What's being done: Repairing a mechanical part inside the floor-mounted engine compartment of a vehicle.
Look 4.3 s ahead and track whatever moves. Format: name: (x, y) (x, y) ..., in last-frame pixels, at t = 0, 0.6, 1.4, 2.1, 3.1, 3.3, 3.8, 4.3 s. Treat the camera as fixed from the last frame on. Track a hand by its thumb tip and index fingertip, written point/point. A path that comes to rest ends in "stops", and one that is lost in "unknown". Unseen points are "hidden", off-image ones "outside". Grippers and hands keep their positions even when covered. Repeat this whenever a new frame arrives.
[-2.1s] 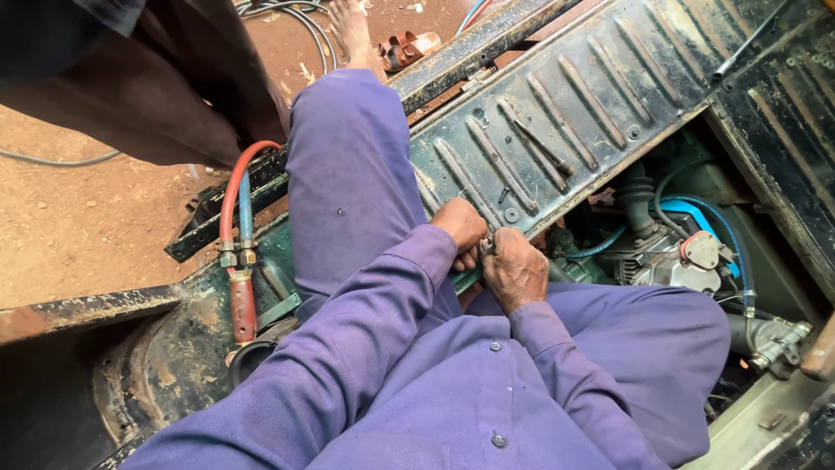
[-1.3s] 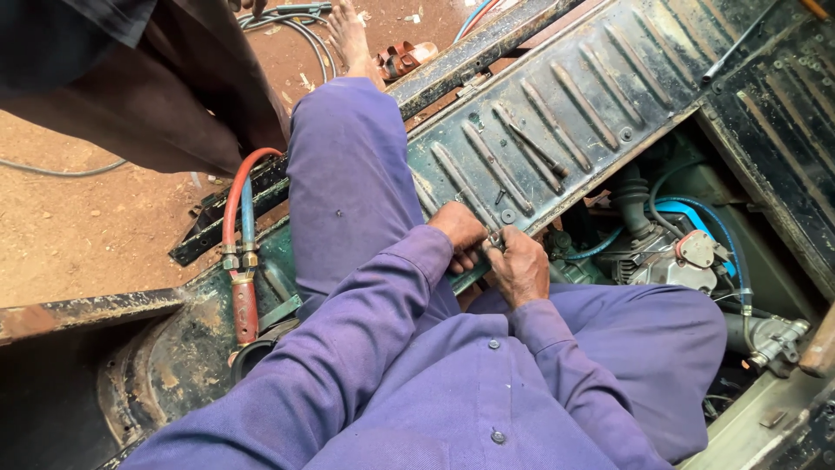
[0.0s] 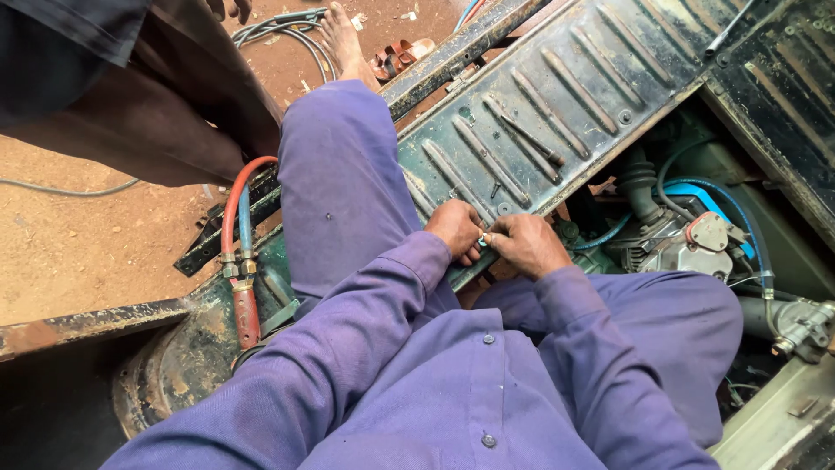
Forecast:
right hand: (488, 235)/(493, 233) (488, 245)/(484, 246) (497, 241)/(500, 236) (488, 250)/(484, 250) (489, 246)/(492, 242) (485, 250)/(483, 254) (496, 255)/(492, 258) (503, 239)/(498, 234)

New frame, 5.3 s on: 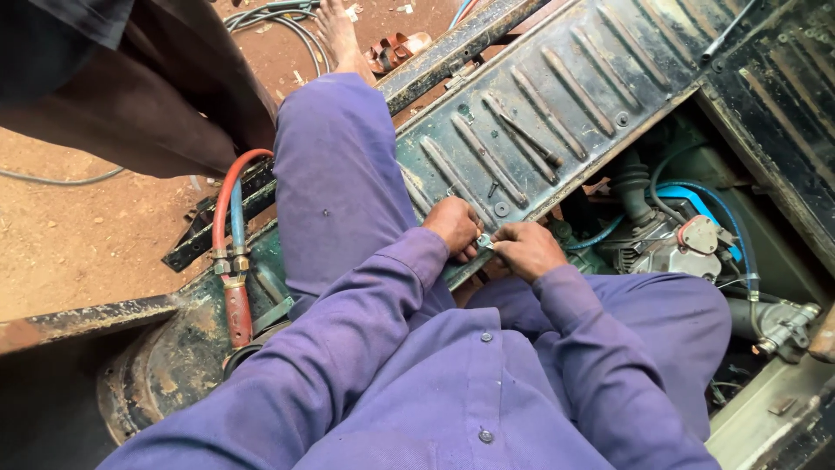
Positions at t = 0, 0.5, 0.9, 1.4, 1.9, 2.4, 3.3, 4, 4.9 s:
left hand: (480, 229)/(486, 234) (481, 227)/(487, 233) (485, 231)/(489, 235) (482, 230)/(488, 232) (482, 229)/(491, 232) (481, 228)/(490, 232) (482, 225)/(484, 239) (472, 216)/(475, 229) (470, 199)/(469, 197)
right hand: (503, 244)/(498, 241) (503, 236)/(497, 238) (487, 253)/(483, 259) (503, 239)/(500, 236) (498, 247)/(494, 250) (501, 244)/(498, 241) (486, 241)/(490, 226) (481, 239)/(497, 240) (489, 245)/(492, 237)

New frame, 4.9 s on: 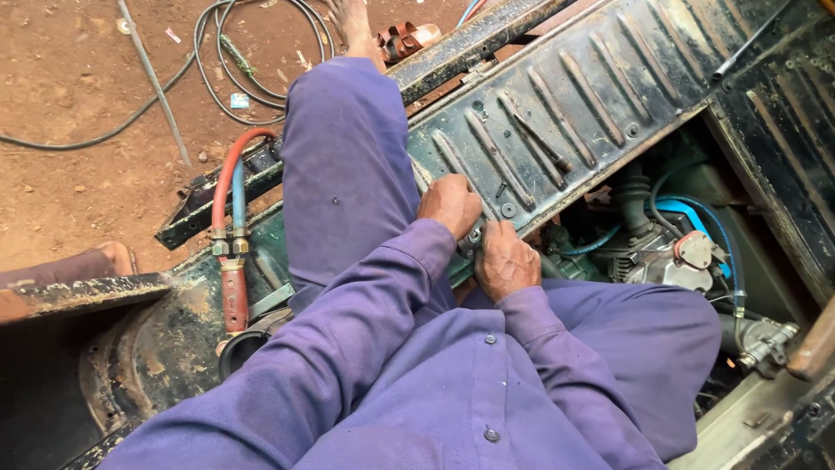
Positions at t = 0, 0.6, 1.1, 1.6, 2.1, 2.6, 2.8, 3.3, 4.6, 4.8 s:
small steel wrench: (476, 236) (468, 241) (532, 233) (499, 235) (489, 238) (487, 239) (488, 239) (490, 241) (523, 191) (508, 173)
left hand: (470, 196)/(469, 193) (470, 200)/(470, 197) (471, 199)/(470, 196) (470, 202)/(470, 199) (470, 202)/(471, 198) (471, 203)/(470, 199) (470, 204)/(470, 203) (486, 225)/(481, 242) (467, 207)/(474, 211) (468, 202)/(473, 208)
right hand: (486, 243)/(490, 236) (472, 244)/(488, 240) (520, 232)/(528, 233) (493, 242)/(493, 230) (494, 247)/(490, 230) (496, 248)/(492, 232) (495, 249)/(491, 231) (492, 247)/(492, 235) (505, 194)/(513, 196) (499, 179)/(520, 184)

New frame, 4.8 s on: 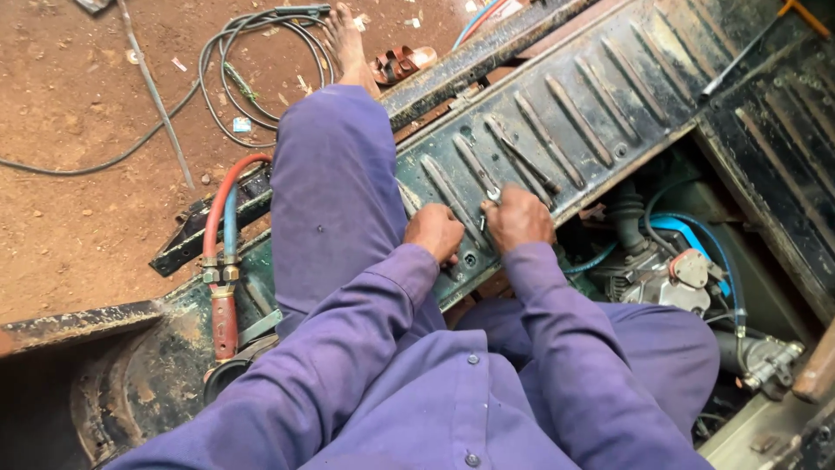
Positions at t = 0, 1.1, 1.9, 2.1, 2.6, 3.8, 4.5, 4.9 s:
small steel wrench: (494, 196) (473, 256) (477, 261) (478, 260) (480, 262) (473, 268) (469, 262) (478, 259)
left hand: (453, 226)/(459, 231) (456, 247)/(463, 247) (479, 243)/(467, 262) (480, 247)/(470, 266) (480, 250)/(468, 264) (470, 245)/(464, 264) (464, 249)/(457, 266) (467, 252)/(472, 263)
right hand: (486, 201)/(507, 206) (473, 263)/(478, 256) (475, 265)/(476, 254) (477, 261)/(478, 253) (478, 266)/(479, 260) (477, 275)/(476, 256) (477, 271)/(484, 266) (472, 265)/(483, 257)

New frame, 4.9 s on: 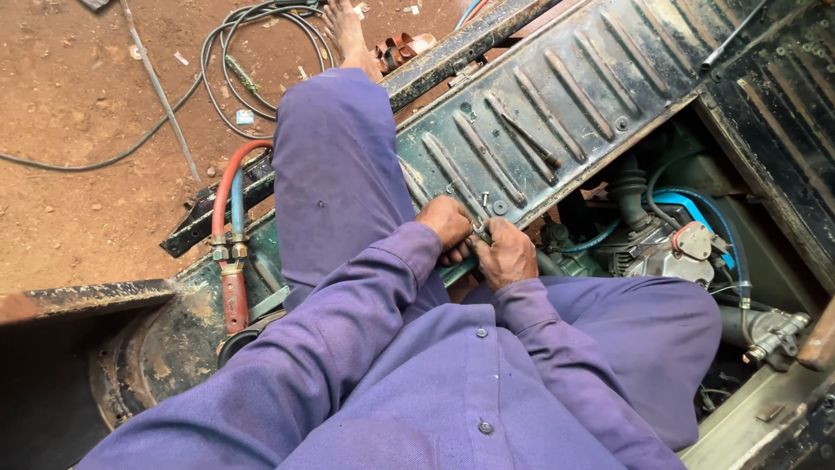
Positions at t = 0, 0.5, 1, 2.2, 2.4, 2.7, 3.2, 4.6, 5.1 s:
small steel wrench: (481, 232) (498, 218) (489, 219) (705, 362) (746, 389) (662, 265) (536, 226) (530, 221) (488, 231)
left hand: (470, 227)/(476, 238) (472, 237)/(469, 228) (468, 231)/(467, 228) (482, 219)/(475, 213) (481, 213)/(468, 204) (487, 213)/(483, 202) (471, 219)/(471, 209) (470, 234)/(475, 224) (474, 229)/(470, 225)
right hand: (475, 239)/(486, 231) (493, 231)/(495, 217) (481, 222)/(488, 220) (722, 392)/(721, 390) (725, 384)/(719, 378) (641, 274)/(634, 270) (522, 236)/(519, 231) (515, 227)/(515, 226) (483, 239)/(484, 231)

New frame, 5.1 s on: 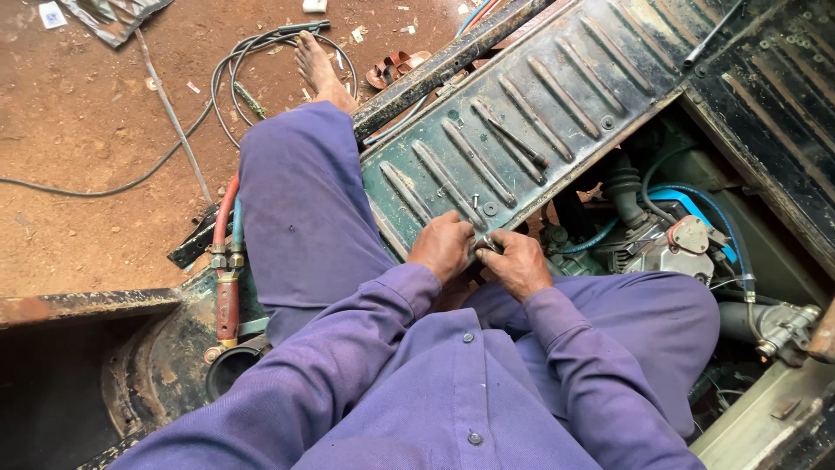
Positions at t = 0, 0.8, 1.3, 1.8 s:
small steel wrench: (485, 244) (492, 240) (488, 235) (486, 172)
right hand: (480, 252)/(482, 245) (482, 250)/(475, 234) (483, 247)/(479, 234) (496, 180)/(493, 167)

